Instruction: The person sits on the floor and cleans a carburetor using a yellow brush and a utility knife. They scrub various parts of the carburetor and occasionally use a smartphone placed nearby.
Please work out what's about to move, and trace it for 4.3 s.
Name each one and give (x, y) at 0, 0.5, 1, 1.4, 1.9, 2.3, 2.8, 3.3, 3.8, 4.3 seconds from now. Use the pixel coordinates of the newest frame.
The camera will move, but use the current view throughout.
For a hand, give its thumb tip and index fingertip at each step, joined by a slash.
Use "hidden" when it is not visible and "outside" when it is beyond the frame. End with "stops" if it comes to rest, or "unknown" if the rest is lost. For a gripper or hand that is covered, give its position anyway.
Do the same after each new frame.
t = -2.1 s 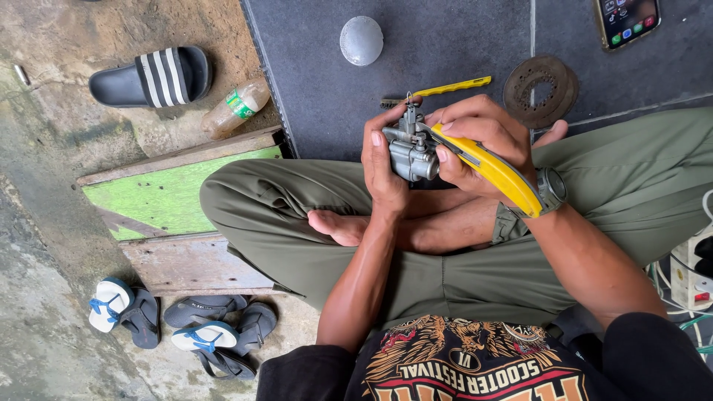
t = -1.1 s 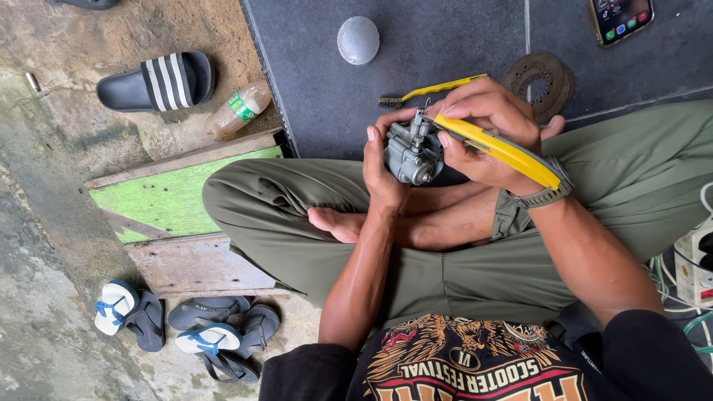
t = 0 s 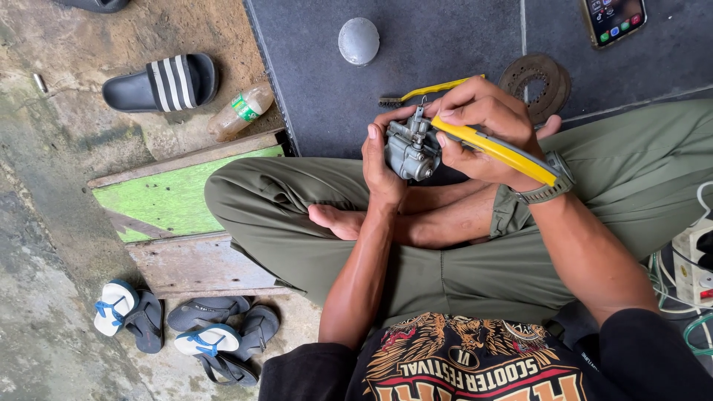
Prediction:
grey metal carburetor: (413, 148) (413, 148) (414, 149) (412, 150) (412, 151) (409, 164) (412, 164) (414, 162) (407, 153) (402, 152)
yellow and grey utility knife: (498, 150) (497, 151) (499, 150) (513, 107) (444, 71) (432, 80) (425, 76) stops
left hand: (370, 128)/(413, 107) (371, 127)/(414, 106) (373, 128)/(414, 108) (380, 123)/(430, 119) (386, 132)/(415, 122) (388, 131)/(432, 135) (396, 129)/(437, 134) (393, 131)/(424, 136) (356, 145)/(403, 119) (354, 140)/(403, 120)
right hand: (437, 129)/(441, 120) (437, 129)/(443, 120) (439, 128)/(446, 119) (471, 80)/(478, 61) (443, 101)/(473, 98) (434, 105)/(470, 98) (450, 134)/(442, 132) (439, 143)/(443, 141) (437, 136)/(441, 134) (432, 131)/(425, 122)

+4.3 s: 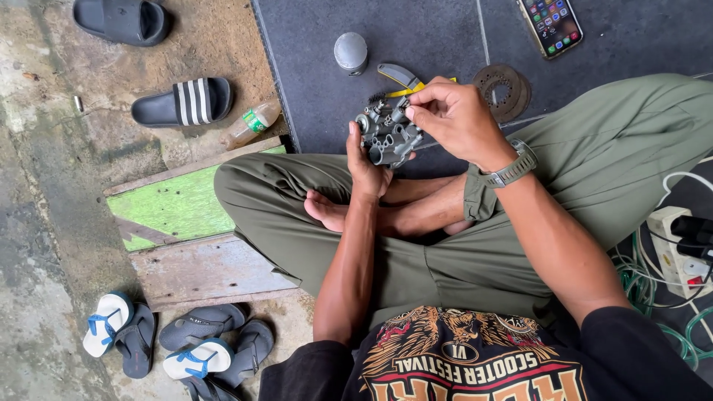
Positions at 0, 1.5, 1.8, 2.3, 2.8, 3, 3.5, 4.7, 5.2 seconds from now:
grey metal carburetor: (389, 134) (400, 123) (401, 123) (400, 120) (376, 122) (371, 124) (384, 131) (366, 109) (296, 109)
yellow and grey utility knife: (404, 78) (404, 78) (404, 78) (404, 78) (404, 78) (409, 81) (427, 56) (414, 46) (414, 46)
yellow wire brush: (407, 91) (407, 91) (407, 91) (407, 91) (407, 91) (407, 91) (407, 91) (414, 104) (328, 104)
left hand: (348, 120)/(389, 108) (369, 101)/(395, 108) (372, 100)/(398, 101) (371, 97)/(396, 98) (338, 107)/(382, 104) (332, 110)/(378, 105) (344, 119)/(385, 106) (331, 110)/(351, 87) (259, 106)/(282, 85)
right hand: (413, 111)/(407, 103) (431, 105)/(432, 103) (430, 107)/(434, 104) (425, 103)/(427, 102) (424, 88)/(429, 75) (419, 101)/(425, 85) (436, 76)/(439, 57) (425, 99)/(419, 94) (349, 96)/(357, 95)

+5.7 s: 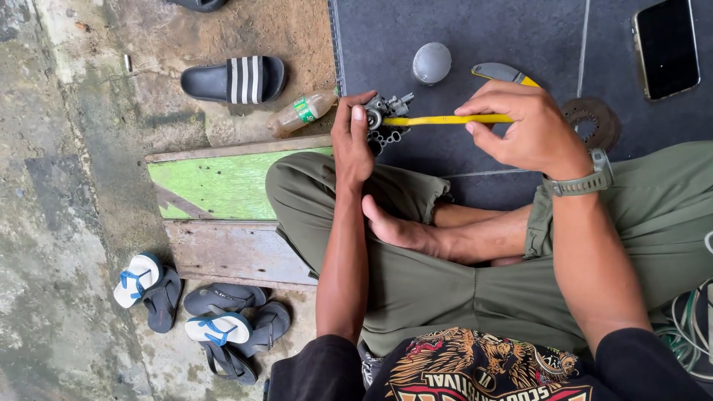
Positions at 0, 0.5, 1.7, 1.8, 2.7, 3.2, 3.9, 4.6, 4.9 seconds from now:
grey metal carburetor: (384, 120) (386, 122) (375, 119) (375, 117) (358, 118) (336, 122) (376, 142) (368, 131) (372, 132)
yellow wire brush: (446, 119) (447, 118) (439, 116) (431, 127) (418, 123) (449, 111) (494, 148) (477, 131) (485, 144)
left hand: (357, 107)/(373, 90) (357, 109)/(379, 97) (338, 112)/(360, 88) (342, 112)/(358, 88) (328, 119)/(338, 97) (292, 127)/(317, 98) (333, 137)/(375, 114) (326, 132)/(356, 104) (336, 129)/(366, 103)
right hand: (472, 122)/(460, 117) (464, 118)/(477, 104) (440, 119)/(427, 114) (427, 130)/(416, 123) (410, 127)/(398, 121) (451, 114)/(443, 103) (504, 142)/(506, 135) (471, 127)/(474, 120) (493, 140)/(498, 134)

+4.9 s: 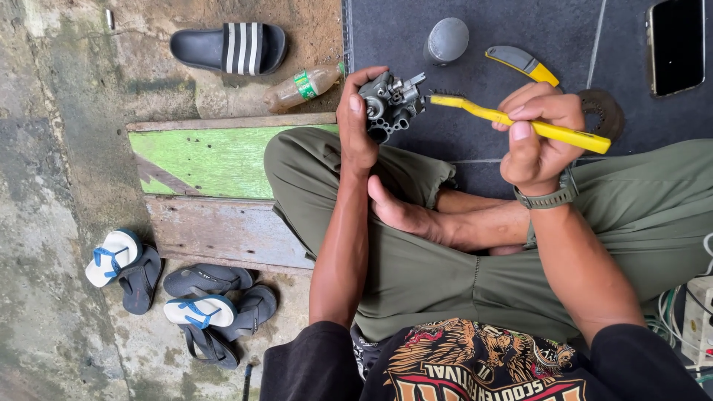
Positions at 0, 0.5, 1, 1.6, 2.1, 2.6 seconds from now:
grey metal carburetor: (391, 105) (399, 107) (382, 100) (376, 101) (378, 104) (380, 111)
yellow wire brush: (515, 121) (462, 112) (493, 109) (486, 100) (486, 85) (505, 76)
left hand: (355, 98)/(384, 74) (370, 95)/(393, 76) (342, 96)/(371, 71) (333, 96)/(367, 70) (331, 94)/(374, 73) (326, 92)/(386, 77)
right hand: (522, 119)/(525, 113) (453, 112)/(453, 106) (492, 107)/(495, 101) (493, 95)/(492, 92) (492, 80)/(486, 78) (515, 72)/(511, 66)

